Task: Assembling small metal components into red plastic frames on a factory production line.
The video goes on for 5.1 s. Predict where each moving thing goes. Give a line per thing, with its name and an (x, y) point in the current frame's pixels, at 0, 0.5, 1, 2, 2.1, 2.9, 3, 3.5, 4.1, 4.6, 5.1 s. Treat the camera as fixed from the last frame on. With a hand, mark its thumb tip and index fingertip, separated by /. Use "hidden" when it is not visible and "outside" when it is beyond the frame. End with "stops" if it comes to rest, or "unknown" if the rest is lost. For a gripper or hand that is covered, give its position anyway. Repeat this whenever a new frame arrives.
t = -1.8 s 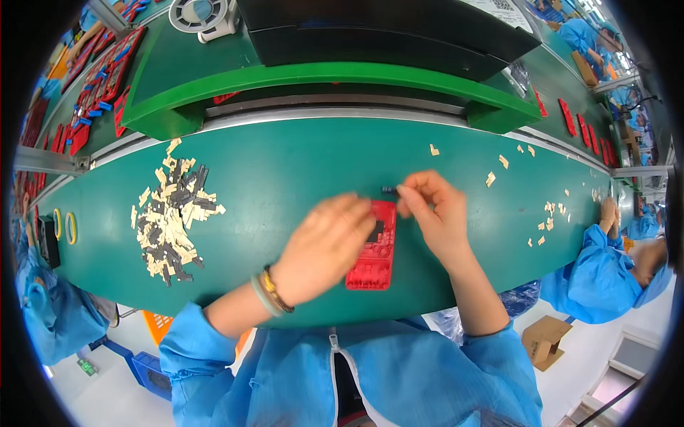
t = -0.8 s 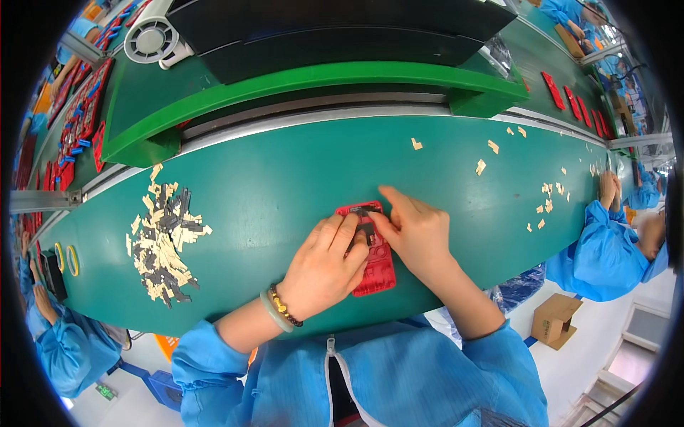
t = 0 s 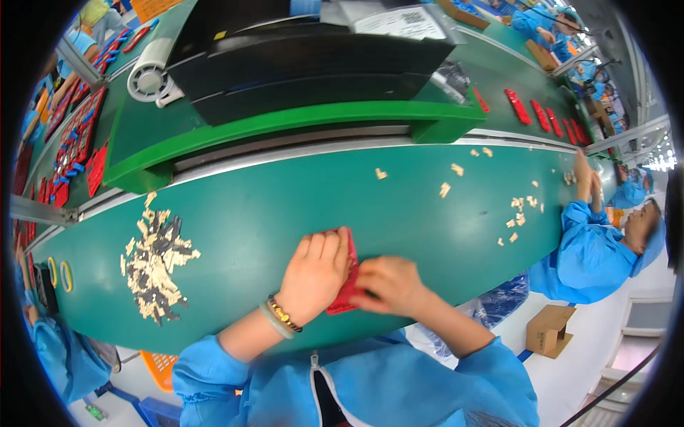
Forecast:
red plastic frame: (343, 272) (398, 241) (534, 120) hidden hidden hidden hidden hidden hidden hidden hidden
red plastic frame: hidden hidden hidden (324, 261) (324, 261) (324, 261) (324, 261) (324, 261) (332, 262) stops
small black adhesive strip: hidden hidden hidden (293, 272) (298, 274) (329, 279) (327, 278) (318, 275) (319, 224) (317, 226) (326, 223)
left hand: (346, 262)/(346, 230) (243, 268)/(225, 220) (167, 267)/(161, 261) (262, 279)/(268, 286) (279, 280)/(288, 286) (320, 293)/(321, 286) (321, 280)/(319, 268) (310, 278)/(312, 264) (310, 266)/(317, 244) (329, 277)/(322, 249) (322, 265)/(324, 235)
right hand: (352, 292)/(357, 278) (399, 273)/(410, 269) (516, 130)/(519, 112) (312, 275)/(302, 255) (301, 265)/(292, 245) (371, 210)/(374, 206) (345, 250)/(348, 241) (330, 278)/(333, 267) (324, 224)/(330, 224) (323, 222)/(329, 224) (341, 237)/(341, 226)

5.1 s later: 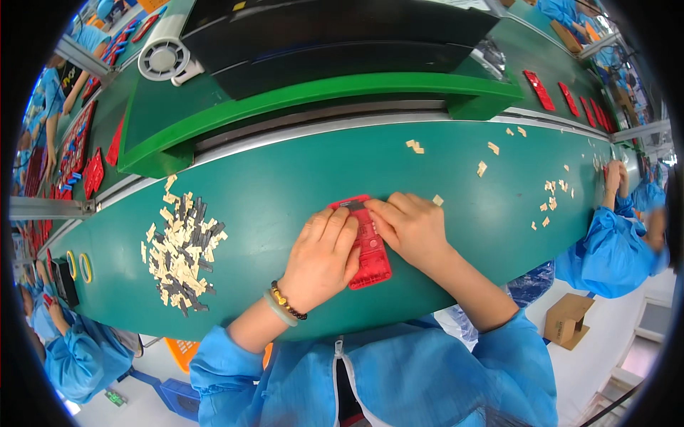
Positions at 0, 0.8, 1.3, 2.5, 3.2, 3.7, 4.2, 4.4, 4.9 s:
red plastic frame: (364, 242) (541, 127) hidden hidden hidden hidden hidden hidden hidden
small black adhesive strip: hidden hidden hidden (331, 263) (343, 215) (363, 221) hidden hidden hidden
left hand: (352, 249)/(355, 218) (294, 266)/(266, 222) (197, 274)/(189, 268) (320, 275)/(317, 271) (329, 220)/(332, 215) (356, 246)/(354, 238) (360, 250)/(354, 241) (363, 257)/(357, 248) (345, 235)/(340, 231)
right hand: (371, 220)/(372, 209) (527, 156)/(541, 151) (562, 128)/(565, 110) (327, 241)/(313, 232) (344, 228)/(352, 201) (372, 218)/(367, 220) (366, 255)/(375, 236) (370, 257)/(376, 235) (385, 211)/(395, 198)

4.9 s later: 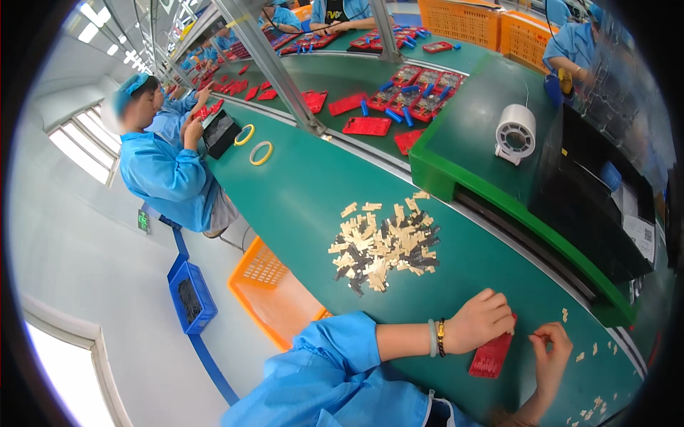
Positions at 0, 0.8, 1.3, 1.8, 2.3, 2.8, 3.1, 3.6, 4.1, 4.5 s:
left hand: (502, 333)/(503, 329) (503, 330)/(517, 320) (473, 366)/(490, 346) (476, 367)/(491, 342) (481, 364)/(498, 332) (493, 338)/(506, 313) (498, 345)/(510, 315) (382, 241)/(387, 233) (376, 234)/(381, 229) (374, 246)/(373, 238)
right hand: (526, 338)/(539, 334) (511, 337)/(519, 331) (510, 324)/(511, 327) (501, 317)/(504, 319) (499, 331)/(505, 324) (466, 378)/(480, 363) (480, 384)/(489, 375) (504, 255)/(501, 230) (596, 256)/(604, 238) (580, 234)/(588, 230)

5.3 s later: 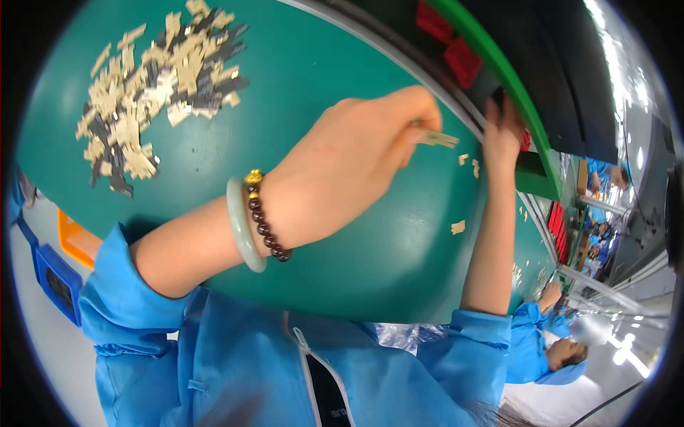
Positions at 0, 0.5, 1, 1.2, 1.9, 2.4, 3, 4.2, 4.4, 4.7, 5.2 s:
red plastic frame: hidden hidden hidden hidden (496, 232) (376, 211) (376, 211) (382, 214) (383, 213) (384, 215) (389, 214)
small black adhesive strip: (436, 138) (417, 137) (374, 175) (347, 163) (423, 156) (404, 184) (398, 233) (394, 167) (389, 164) (387, 164) hidden
left hand: (417, 129)/(422, 135) (395, 136)/(397, 134) (357, 166)/(358, 170) (340, 164)/(339, 166) (406, 158)/(409, 160) (391, 185)/(399, 184) (383, 233)/(397, 229) (366, 222)/(382, 193) (365, 221)/(382, 191) (366, 213)/(384, 189) (373, 204)/(399, 178)
right hand: (487, 100)/(501, 90) (464, 167)/(473, 154) (512, 219)/(514, 206) (528, 238)/(542, 225) (485, 251)/(493, 247) (403, 196)/(419, 176) (393, 241)/(412, 230) (403, 166)/(403, 171) (400, 163)/(401, 170) (397, 163)/(402, 167) (379, 245)/(398, 230)

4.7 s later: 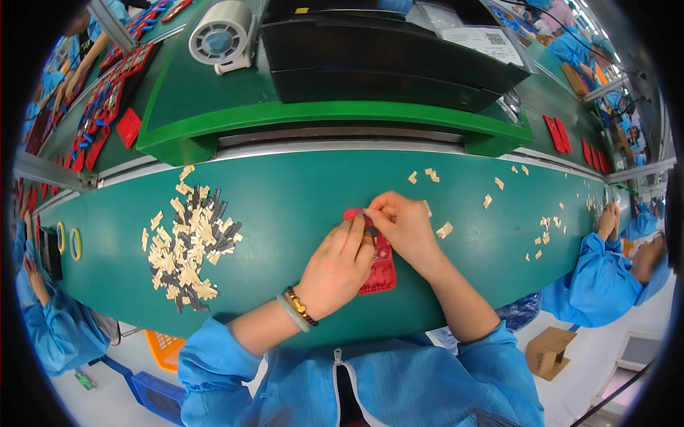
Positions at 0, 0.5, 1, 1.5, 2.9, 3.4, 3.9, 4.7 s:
small black adhesive strip: hidden hidden hidden hidden (357, 227) (360, 225) (351, 234) (376, 264)
left hand: (366, 257)/(367, 235) (368, 248)/(373, 221) (347, 237)/(341, 196) (189, 240)/(184, 231) (334, 241)/(334, 246) (354, 228)/(359, 215) (352, 244)/(354, 238) (366, 273)/(370, 266)
right hand: (370, 210)/(376, 209) (382, 276)/(388, 259) (378, 289)/(377, 276) (435, 184)/(433, 172) (367, 238)/(360, 222) (360, 230)/(357, 222) (359, 241)/(356, 231) (379, 278)/(386, 258)

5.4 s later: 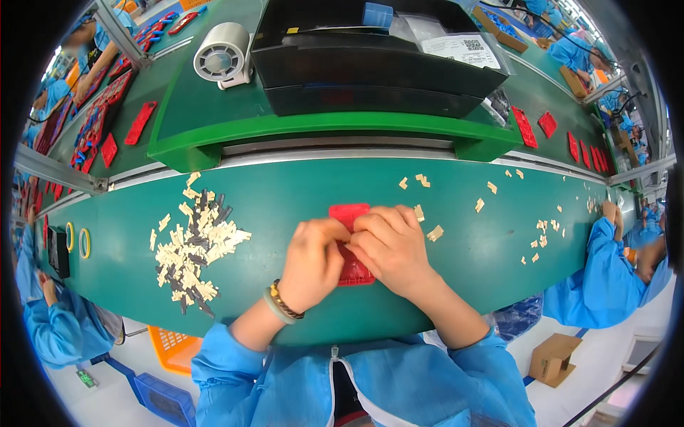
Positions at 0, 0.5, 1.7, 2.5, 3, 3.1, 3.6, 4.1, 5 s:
red plastic frame: hidden hidden hidden hidden hidden hidden (409, 258) (322, 287) (322, 287)
small black adhesive strip: (357, 229) (354, 209) hidden hidden hidden hidden hidden hidden hidden
left hand: (337, 246)/(342, 227) (352, 258)/(347, 230) (349, 236)/(347, 204) (356, 159)/(345, 149) (218, 261)/(187, 245) (213, 257)/(194, 237) (187, 228)/(179, 206) (201, 236)/(177, 210) (267, 237)/(266, 216)
right hand: (351, 251)/(356, 237) (359, 205)/(364, 210) (507, 177)/(508, 169) (532, 147)/(536, 134) (549, 148)/(550, 140) (558, 158)/(560, 150) (416, 302)/(409, 293) (391, 216)/(394, 177) (369, 311)/(354, 287)

